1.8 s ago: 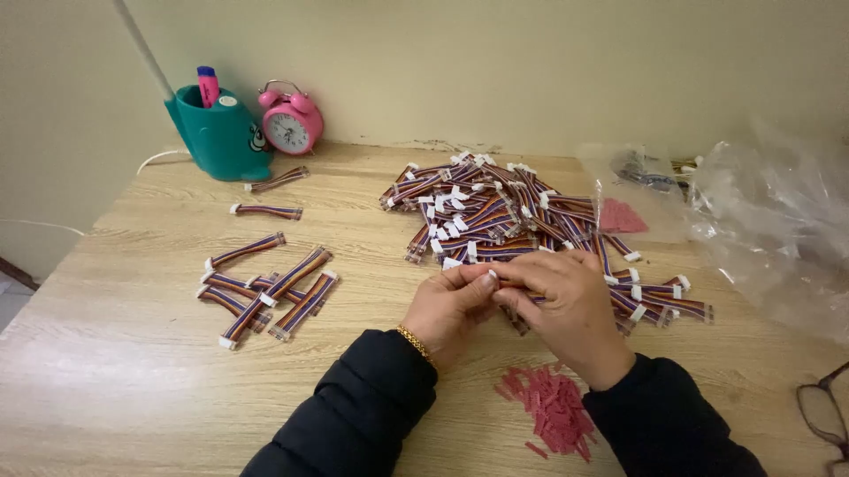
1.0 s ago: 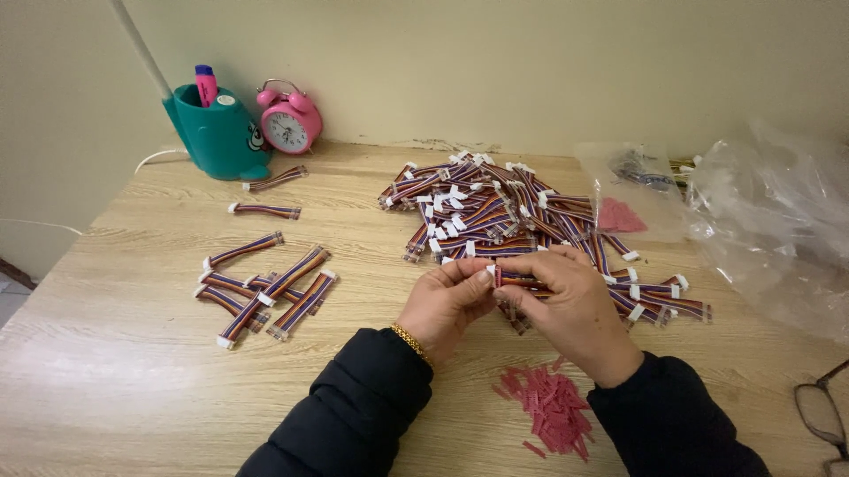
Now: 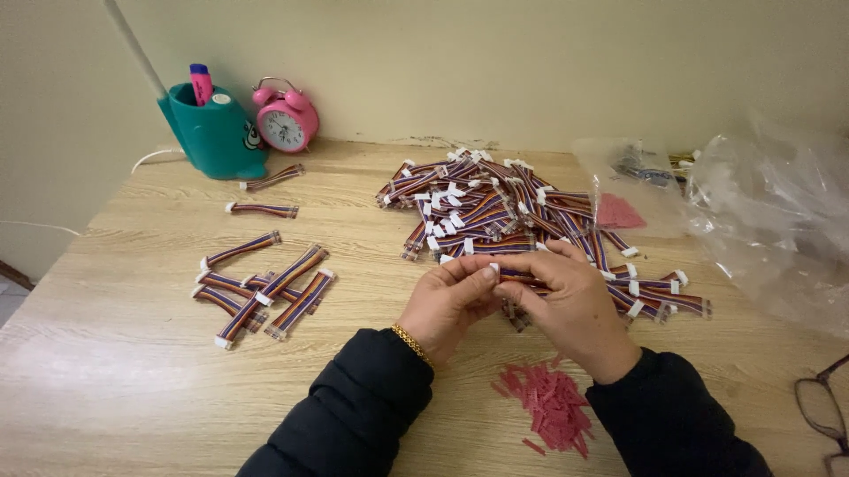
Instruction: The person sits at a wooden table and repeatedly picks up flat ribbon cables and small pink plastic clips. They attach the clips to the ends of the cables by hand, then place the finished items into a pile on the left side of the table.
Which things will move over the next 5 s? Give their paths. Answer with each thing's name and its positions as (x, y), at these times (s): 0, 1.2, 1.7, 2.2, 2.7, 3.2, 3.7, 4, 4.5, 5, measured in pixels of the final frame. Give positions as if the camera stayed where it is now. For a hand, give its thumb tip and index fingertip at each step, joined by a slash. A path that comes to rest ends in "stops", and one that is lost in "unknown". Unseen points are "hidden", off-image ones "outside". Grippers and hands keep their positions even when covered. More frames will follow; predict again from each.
striped ribbon cable with white connector: (519, 276) (512, 277) (510, 277) (502, 281) (514, 286) (513, 283) (519, 282) (512, 285) (515, 283) (502, 283)
left hand: (498, 271)/(498, 265) (490, 269)/(492, 259) (488, 269)/(489, 258) (486, 273)/(491, 263) (485, 274)/(491, 267) (488, 271)/(491, 264) (499, 279)/(497, 265) (494, 289)/(495, 272) (487, 283)/(493, 266) (496, 289)/(507, 266)
right hand: (497, 282)/(493, 257) (494, 284)/(489, 258) (495, 286)/(490, 260) (494, 290)/(489, 267) (496, 293)/(488, 268) (496, 291)/(489, 266) (503, 291)/(494, 266) (502, 292)/(494, 271) (499, 286)/(490, 268) (503, 289)/(492, 280)

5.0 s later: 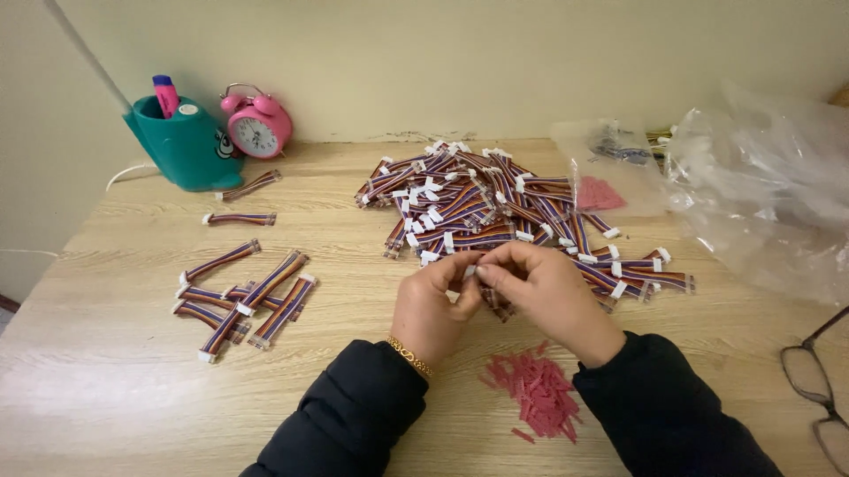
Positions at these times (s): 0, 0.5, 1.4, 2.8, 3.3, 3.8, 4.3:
left hand: (476, 281)/(486, 257) (477, 281)/(488, 256) (468, 267)/(470, 253) (476, 273)/(468, 260) (469, 273)/(457, 249) stops
right hand: (482, 280)/(471, 272) (485, 273)/(481, 277) (485, 276)/(488, 276) (486, 281)/(465, 243) (477, 278)/(475, 255) stops

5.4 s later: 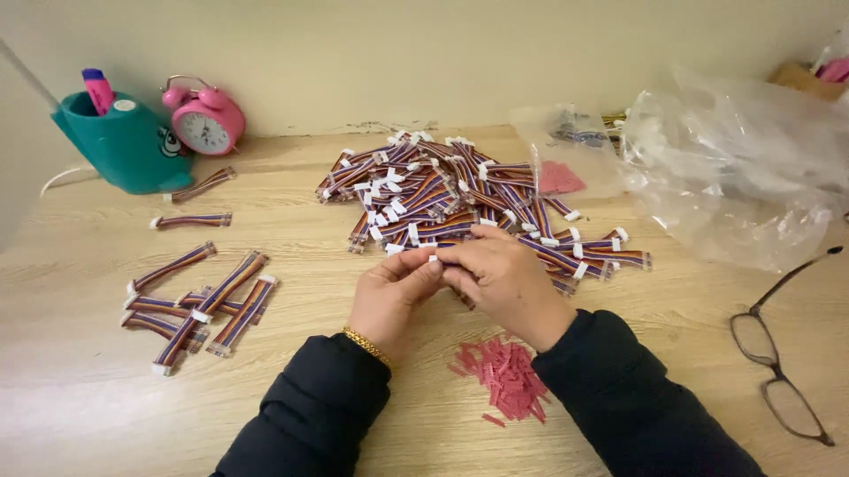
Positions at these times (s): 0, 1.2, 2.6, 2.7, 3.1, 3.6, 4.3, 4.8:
striped ribbon cable with white connector: (446, 264) (454, 249) (444, 266) (443, 269) (442, 270) (195, 370) stops
striped ribbon cable with white connector: hidden (489, 252) (465, 266) (463, 270) (462, 272) (481, 261) (487, 256) (522, 203)
left hand: (439, 264)/(434, 250) (425, 253)/(425, 240) (444, 264)/(445, 251) (450, 268)/(452, 254) (440, 265)/(444, 259) (208, 207)/(194, 189) (185, 8)/outside (298, 190)/(320, 184)
right hand: (442, 272)/(436, 256) (485, 255)/(482, 262) (466, 262)/(468, 276) (462, 265)/(466, 280) (460, 270)/(470, 283) (476, 260)/(480, 268) (481, 257)/(488, 265) (515, 221)/(504, 213)

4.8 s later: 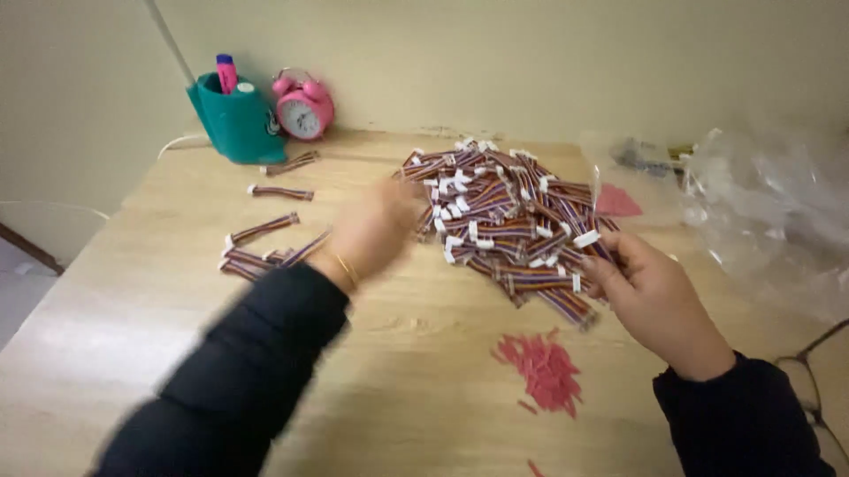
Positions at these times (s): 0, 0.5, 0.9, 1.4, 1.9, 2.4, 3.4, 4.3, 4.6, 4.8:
striped ribbon cable with white connector: (600, 248) (655, 357) (608, 345) (523, 361) (551, 358) (544, 329) (509, 306) (517, 307) stops
striped ribbon cable with white connector: (291, 164) (291, 164) (291, 164) (291, 164) (291, 164) (291, 164) (291, 164) (291, 164) (291, 164) (309, 188)
pile of small pink plastic clips: (541, 370) (607, 442) (560, 442) (547, 456) (522, 411) (521, 422) (518, 413) stops
large heap of striped ribbon cables: (507, 209) (507, 209) (507, 209) (507, 209) (507, 209) (507, 209) (492, 250) (495, 232) stops
left hand: (399, 210)/(418, 207) outside/(633, 422) outside/(549, 404) outside/(539, 455) outside (501, 417)/(504, 374) (432, 314)/(439, 289) (299, 255)/(287, 236) (338, 217)/(325, 191) (346, 212)/(322, 191)
right hand: (591, 263)/(581, 254) (639, 363)/(637, 351) (596, 350)/(604, 338) (515, 368)/(521, 364) (551, 369)/(548, 363) (550, 346)/(537, 325) (495, 317)/(490, 298) (506, 314)/(500, 295) stops

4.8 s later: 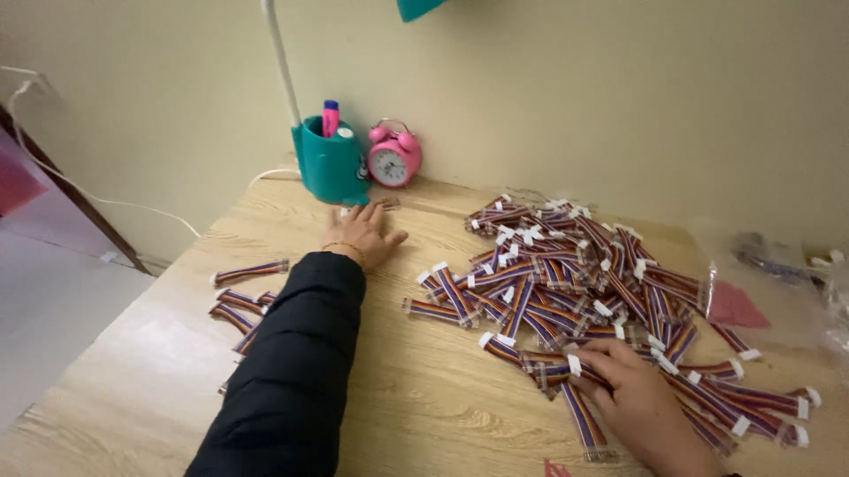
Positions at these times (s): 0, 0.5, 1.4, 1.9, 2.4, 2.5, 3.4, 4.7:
striped ribbon cable with white connector: (593, 375) (612, 366) (653, 347) (733, 448) (700, 472) outside (626, 419) (589, 435)
striped ribbon cable with white connector: hidden hidden hidden (503, 327) (551, 356) (566, 361) (562, 381) (550, 407)
striped ribbon cable with white connector: (377, 207) (356, 223) (313, 259) stops
left hand: (406, 230)/(383, 203) (370, 257)/(370, 238) (490, 309)/(486, 309) (474, 320)/(477, 318) (509, 372)/(511, 359) (517, 375)/(518, 363) (523, 386)/(528, 359) (541, 399)/(538, 401)
right hand: (576, 379)/(566, 351) (608, 371)/(589, 346) (624, 341)/(613, 324) (693, 443)/(684, 433) outside outside (578, 428)/(559, 413) (548, 436)/(547, 390)

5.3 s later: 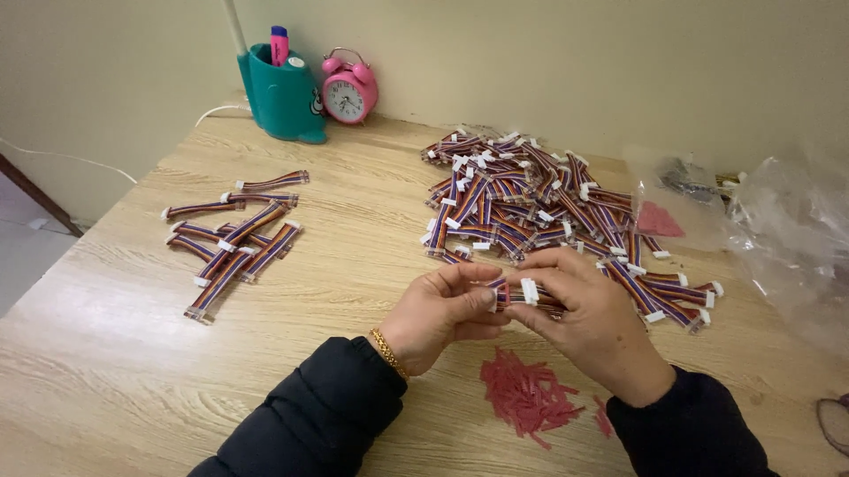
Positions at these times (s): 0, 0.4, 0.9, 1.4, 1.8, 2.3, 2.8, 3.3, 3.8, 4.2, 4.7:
striped ribbon cable with white connector: (548, 299) (539, 301) (536, 306) (536, 305) (533, 305) (537, 306) (527, 308) (543, 292) (531, 299) (522, 303) (519, 302)
left hand: (491, 296)/(495, 276) (490, 297)/(488, 275) (488, 294)/(485, 276) (492, 294)/(492, 290) (488, 294)/(489, 292) (491, 294)/(491, 293) (494, 289)/(495, 290) (486, 287)/(491, 282) (490, 290)/(497, 285) (498, 297)/(504, 289) (502, 299)/(508, 291)
right hand: (511, 308)/(507, 273) (504, 311)/(507, 285) (502, 312)/(501, 287) (503, 311)/(500, 285) (507, 310)/(504, 286) (509, 310)/(503, 283) (513, 310)/(500, 287) (523, 305)/(534, 290) (525, 303)/(531, 306) (519, 299)/(530, 315) (513, 300)/(520, 316)

